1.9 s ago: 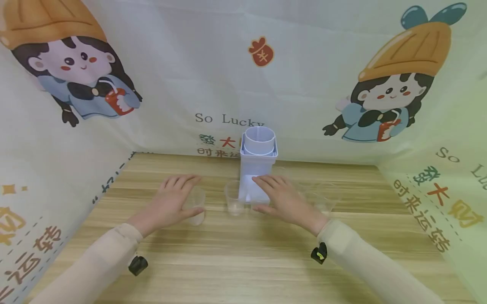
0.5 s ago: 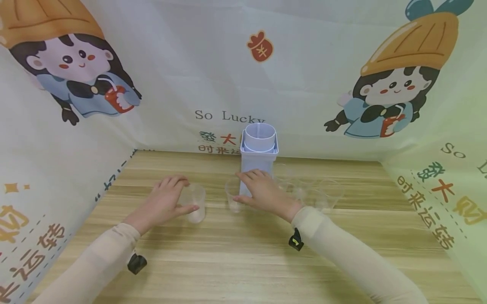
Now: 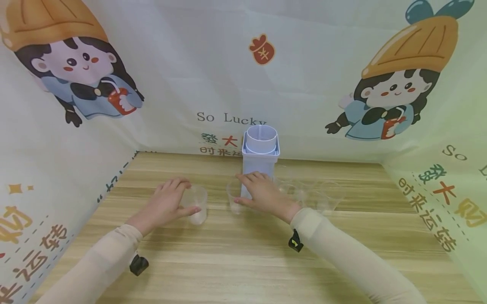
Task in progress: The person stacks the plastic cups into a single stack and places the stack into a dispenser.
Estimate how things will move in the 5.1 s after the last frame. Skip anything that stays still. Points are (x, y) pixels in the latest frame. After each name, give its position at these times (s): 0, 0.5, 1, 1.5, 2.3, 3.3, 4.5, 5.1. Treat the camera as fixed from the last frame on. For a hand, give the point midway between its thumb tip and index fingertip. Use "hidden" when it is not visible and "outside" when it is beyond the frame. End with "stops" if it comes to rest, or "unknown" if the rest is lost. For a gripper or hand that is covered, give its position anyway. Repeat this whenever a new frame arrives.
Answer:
clear plastic cup: (196, 206) (197, 206) (199, 206) (207, 205) (220, 203) (228, 202) stops
clear plastic cup: (237, 197) (236, 196) (236, 193) (240, 186) (237, 174) (230, 175) (229, 188) (229, 194)
left hand: (193, 193) (193, 193) (196, 193) (204, 192) (218, 190) (224, 191) stops
right hand: (230, 184) (230, 185) (231, 177) (234, 170) (233, 161) (224, 162) (222, 176) (221, 181)

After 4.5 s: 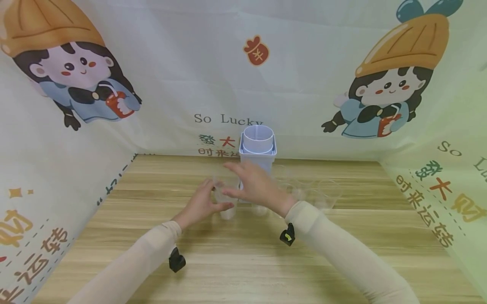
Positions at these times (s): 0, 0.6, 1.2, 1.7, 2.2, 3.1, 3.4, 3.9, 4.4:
clear plastic cup: (227, 188) (226, 194) (227, 197) stops
right hand: (219, 176) (219, 182) (219, 184) (221, 185) (221, 185) (248, 179) (252, 182) (254, 185) (254, 186)

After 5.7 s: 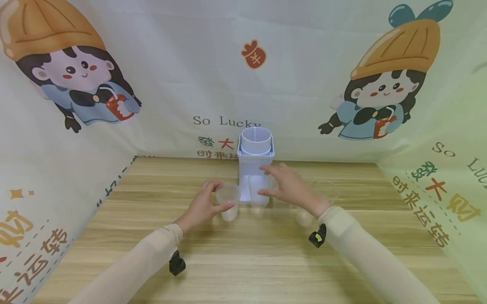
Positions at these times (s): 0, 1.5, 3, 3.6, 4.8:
clear plastic cup: (260, 193) (258, 180) (235, 175) (230, 178) (229, 191)
right hand: (253, 178) (248, 166) (233, 164) (227, 168) (223, 180)

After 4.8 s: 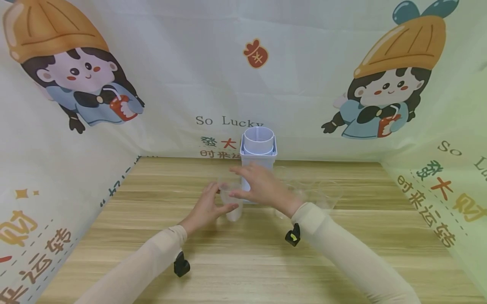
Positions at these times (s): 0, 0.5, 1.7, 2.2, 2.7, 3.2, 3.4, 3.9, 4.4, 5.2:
clear plastic cup: (231, 191) (232, 196) (233, 199) stops
right hand: (226, 179) (226, 183) (228, 187) (231, 186) (241, 181) (261, 175) (267, 177) (275, 183) (276, 186) (273, 187)

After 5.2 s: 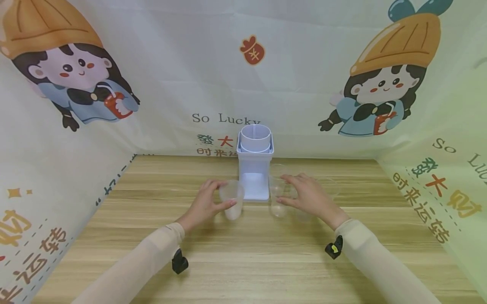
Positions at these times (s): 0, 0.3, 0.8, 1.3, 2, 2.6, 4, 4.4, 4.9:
clear plastic cup: (279, 198) (276, 198) (266, 196) (261, 189) (255, 178) (248, 171) (231, 178) (231, 186) (231, 193)
right hand: (270, 185) (266, 184) (257, 183) (254, 175) (250, 165) (242, 160) (224, 168) (224, 174) (223, 181)

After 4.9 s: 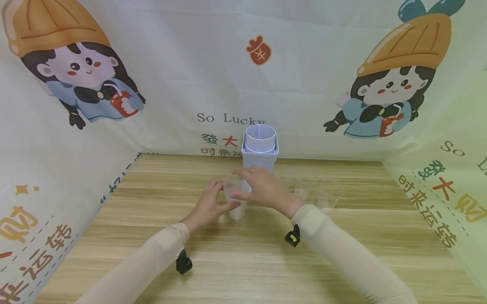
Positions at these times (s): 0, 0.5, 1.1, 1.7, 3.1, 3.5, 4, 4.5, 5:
clear plastic cup: hidden hidden hidden hidden (311, 207) (309, 206) (300, 205) (281, 204) (267, 202)
right hand: (227, 181) (228, 184) (228, 184) (242, 186) (299, 192) (297, 192) (289, 192) (270, 190) (258, 189)

